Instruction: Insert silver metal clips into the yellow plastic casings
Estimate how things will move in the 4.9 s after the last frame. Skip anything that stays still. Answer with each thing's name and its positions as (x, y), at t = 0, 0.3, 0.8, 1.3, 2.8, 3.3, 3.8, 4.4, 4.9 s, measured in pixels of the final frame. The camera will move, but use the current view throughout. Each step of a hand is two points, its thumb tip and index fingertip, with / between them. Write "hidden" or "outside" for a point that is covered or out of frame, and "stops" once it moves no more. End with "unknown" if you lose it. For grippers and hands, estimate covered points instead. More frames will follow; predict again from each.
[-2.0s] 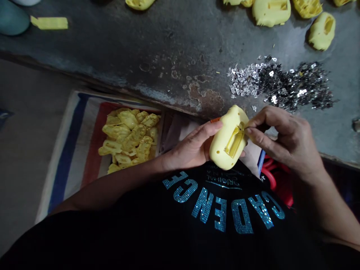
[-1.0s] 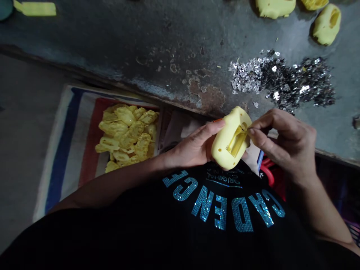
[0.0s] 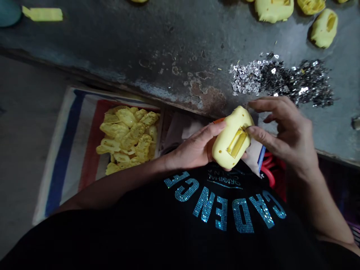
yellow plastic casing: (232, 138) (233, 139) (244, 145) (232, 120) (233, 137) (235, 137) (233, 136) (234, 138) (239, 136)
small silver metal clip: hidden hidden hidden hidden (251, 130) (247, 131) (243, 131) hidden hidden
left hand: (230, 118)/(247, 123) (233, 132)/(234, 131) (245, 141)/(234, 138) (236, 108)/(237, 105) (230, 115)/(247, 125) (232, 139)/(237, 112) (231, 141)/(233, 112) (232, 148)/(233, 114) (236, 157)/(234, 112)
right hand: (245, 128)/(247, 113) (239, 136)/(244, 116) (251, 145)/(262, 120) (274, 110)/(271, 109) (256, 135)/(251, 131) (241, 140)/(243, 110) (244, 137)/(243, 137) (241, 135)/(248, 139) (241, 135)/(246, 139)

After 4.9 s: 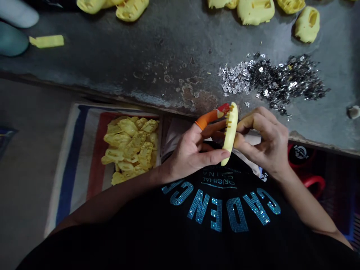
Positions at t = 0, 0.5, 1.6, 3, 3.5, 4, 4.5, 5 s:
yellow plastic casing: (230, 134) (226, 140) (225, 138) (187, 126) (139, 121) hidden hidden hidden
yellow plastic casing: (218, 3) (218, 3) (218, 3) (218, 3) (218, 3) outside (213, 101) (219, 124)
small silver metal clip: hidden (242, 136) (234, 129) hidden hidden hidden hidden hidden
left hand: (228, 154)/(223, 112) (222, 131)/(229, 124) (221, 122)/(240, 121) (180, 155)/(192, 118) (133, 137)/(135, 121) (149, 120)/(148, 109) (194, 72)/(223, 84) (217, 92)/(245, 112)
right hand: (233, 134)/(237, 137) (245, 139)/(249, 140) (247, 135)/(235, 131) (191, 118)/(176, 84) (180, 64)/(170, 37) outside (220, 135)/(216, 104) (294, 120)/(290, 118)

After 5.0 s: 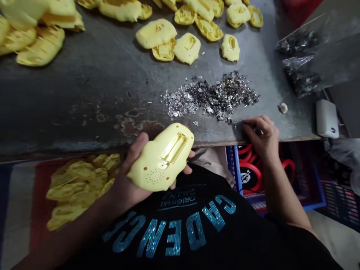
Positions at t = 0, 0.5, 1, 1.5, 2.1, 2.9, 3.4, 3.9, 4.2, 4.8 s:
yellow plastic casing: (162, 157) (173, 155) (181, 166) (174, 172) (177, 172) (174, 183) (175, 171) (99, 139) (123, 143) (161, 153)
small silver metal clip: hidden (237, 126) (208, 146) (197, 147) (200, 150) hidden hidden hidden hidden hidden
left hand: (146, 130)/(187, 137) (160, 131)/(196, 142) (173, 142)/(207, 147) (165, 143)/(205, 148) (168, 143)/(208, 148) (165, 189)/(193, 153) unknown
right hand: (244, 126)/(241, 124) (239, 129)/(240, 128) (212, 148)/(208, 148) (202, 152)/(195, 153) (208, 154)/(194, 152) (193, 164)/(190, 153) (185, 158)/(192, 146) (197, 126)/(197, 124) (201, 123)/(201, 125) (204, 127)/(201, 127)

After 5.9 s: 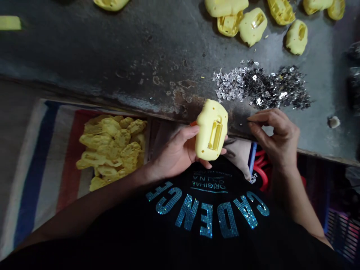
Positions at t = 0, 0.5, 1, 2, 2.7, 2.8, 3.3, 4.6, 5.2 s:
yellow plastic casing: (211, 130) (219, 141) (222, 142) (222, 146) (224, 147) stops
small silver metal clip: (247, 120) (229, 130) (234, 135) (234, 140) (238, 139) (236, 138) (233, 138) (230, 137) (231, 139)
left hand: (203, 124)/(223, 121) (210, 133)/(234, 132) (214, 136)/(230, 125) (211, 143)/(223, 141) (218, 140)/(239, 139) (217, 140)/(239, 139) (218, 138)/(240, 132) (219, 136)/(237, 132) (217, 139)/(237, 134)
right hand: (249, 123)/(246, 124) (231, 144)/(228, 138) (234, 136)/(238, 134) (233, 144)/(233, 143) (239, 142)/(239, 142) (239, 139)/(236, 139) (232, 141)/(239, 130) (228, 134)/(242, 127) (227, 144)/(237, 145)

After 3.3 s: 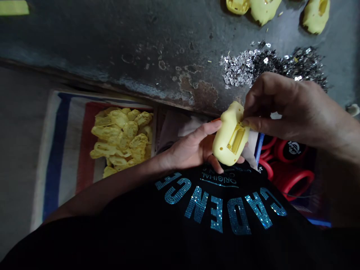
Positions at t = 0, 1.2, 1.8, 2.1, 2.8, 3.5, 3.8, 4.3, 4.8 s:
left hand: (227, 121)/(248, 120) (227, 120)/(245, 119) (225, 123)/(245, 121) (227, 124)/(246, 123) (223, 120)/(244, 122) (224, 120)/(244, 119) (222, 122)/(243, 120) (222, 120)/(242, 119) (229, 129)/(233, 109)
right hand: (241, 126)/(249, 113) (236, 119)/(252, 111) (235, 129)/(246, 131) (240, 126)/(249, 131) (248, 128)/(240, 122) (252, 128)/(242, 120) (249, 129)/(237, 121) (247, 130)/(236, 128) (238, 129)/(234, 102)

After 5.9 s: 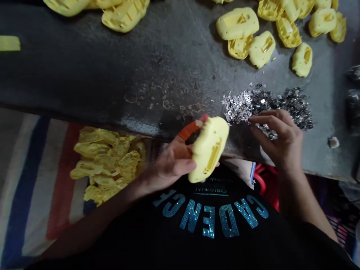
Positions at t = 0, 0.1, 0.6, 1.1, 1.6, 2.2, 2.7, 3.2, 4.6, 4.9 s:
yellow plastic casing: (209, 149) (198, 142) (208, 143) (205, 146) (221, 164) (227, 170) (225, 169) (225, 173) hidden hidden
small silver metal clip: hidden hidden hidden hidden (234, 155) (239, 161) (237, 162) hidden hidden hidden
left hand: (199, 164)/(209, 124) (191, 155)/(203, 116) (199, 149)/(210, 122) (193, 150)/(211, 131) (213, 156)/(231, 154) (222, 163)/(239, 161) (222, 163)/(240, 157) (218, 167)/(239, 160) unknown
right hand: (246, 131)/(244, 123) (246, 124)/(245, 123) (243, 133)/(240, 136) (242, 134)/(241, 131) (238, 156)/(237, 159) (244, 162)/(239, 167) (243, 163)/(233, 166) (248, 164)/(242, 168) (65, 19)/(55, 4) (74, 5)/outside

